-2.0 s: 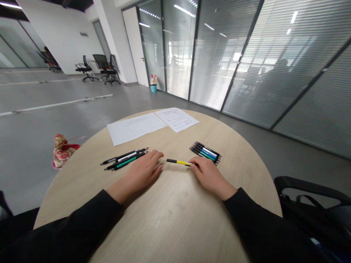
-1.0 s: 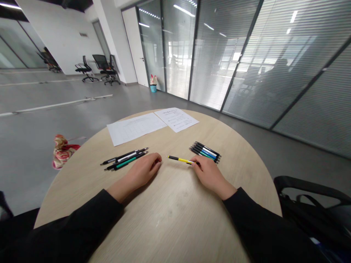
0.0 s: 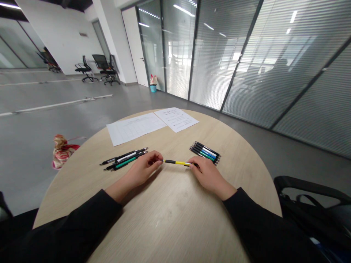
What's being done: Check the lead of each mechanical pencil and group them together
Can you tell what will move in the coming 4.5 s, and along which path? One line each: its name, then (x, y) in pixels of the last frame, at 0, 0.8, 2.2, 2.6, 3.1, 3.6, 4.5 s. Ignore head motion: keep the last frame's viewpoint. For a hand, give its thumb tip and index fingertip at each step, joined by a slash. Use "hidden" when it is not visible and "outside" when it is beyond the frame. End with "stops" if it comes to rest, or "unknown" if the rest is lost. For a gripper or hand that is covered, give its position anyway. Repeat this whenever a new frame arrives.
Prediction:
left hand: (162, 162)/(162, 162) (163, 158)/(155, 170) (165, 167)/(162, 167) (164, 161)/(160, 168) (166, 165)/(161, 168) (166, 162)/(158, 173) (166, 163)/(161, 169)

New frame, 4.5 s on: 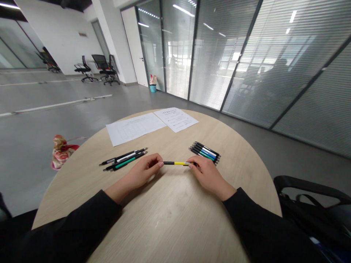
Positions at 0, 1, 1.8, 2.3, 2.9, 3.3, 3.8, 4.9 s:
yellow mechanical pencil: (178, 164) (178, 163) (177, 164) (170, 165) (168, 170) (169, 172) (170, 172) (171, 169)
left hand: (165, 164)/(161, 169) (164, 163)/(160, 168) (164, 161)/(159, 171) (163, 155)/(160, 164) (170, 165)/(171, 168) (172, 167)/(171, 173) (172, 168)/(171, 174) (173, 169)/(169, 176)
right hand: (190, 165)/(186, 165) (190, 166)/(186, 166) (189, 167)/(185, 167) (181, 176)/(174, 174) (171, 196)/(166, 192) (170, 195)/(169, 195) (170, 194)/(170, 196) (172, 192)/(172, 193)

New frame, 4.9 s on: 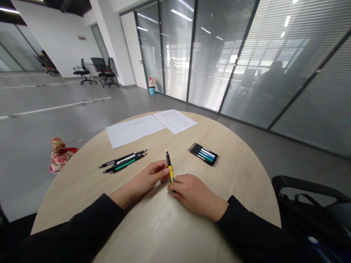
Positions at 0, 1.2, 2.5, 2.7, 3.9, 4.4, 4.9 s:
yellow mechanical pencil: (171, 170) (170, 170) (175, 169) (176, 170) (199, 160) stops
left hand: (173, 170)/(169, 177) (173, 169)/(170, 176) (167, 162)/(163, 166) (167, 164)/(164, 168) (169, 174)/(169, 171) stops
right hand: (172, 193)/(172, 194) (174, 194)/(171, 194) (185, 178)/(183, 175) (186, 179)/(185, 177) (208, 166)/(209, 167) stops

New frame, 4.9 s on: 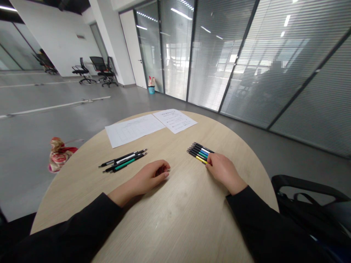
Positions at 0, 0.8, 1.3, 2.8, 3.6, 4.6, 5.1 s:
green mechanical pencil: (127, 163) (127, 163) (127, 163) (119, 175) (163, 166) (181, 168) (182, 167)
left hand: (169, 174)/(169, 173) (168, 174)/(169, 173) (156, 164)/(155, 159) (153, 162)/(151, 163) (164, 168)/(161, 171) (170, 168)/(165, 168) (169, 170)/(166, 170)
right hand: (209, 164)/(210, 165) (206, 164)/(209, 164) (194, 170)/(199, 173) (193, 171)/(196, 174) (192, 172)/(195, 175) (188, 170)/(187, 174) (190, 169)/(188, 171)

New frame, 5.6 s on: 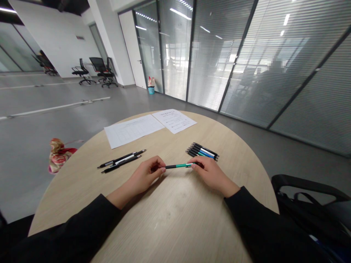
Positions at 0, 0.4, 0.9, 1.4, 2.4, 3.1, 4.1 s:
right hand: (192, 166)/(187, 165) (192, 165)/(188, 165) (194, 163)/(189, 162) (194, 162)/(189, 161) (197, 161)/(190, 159) (197, 161)/(190, 159) (196, 161)/(194, 161)

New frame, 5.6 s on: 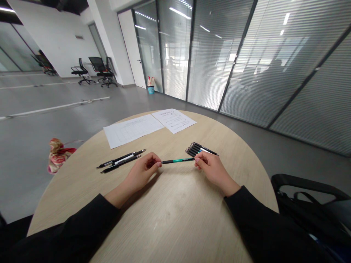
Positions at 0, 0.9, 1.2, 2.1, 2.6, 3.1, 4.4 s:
right hand: (196, 159)/(195, 163) (197, 158)/(198, 166) (197, 158)/(199, 166) (196, 157)/(199, 168) (196, 157)/(200, 169) (196, 157)/(199, 168) (196, 158)/(195, 159)

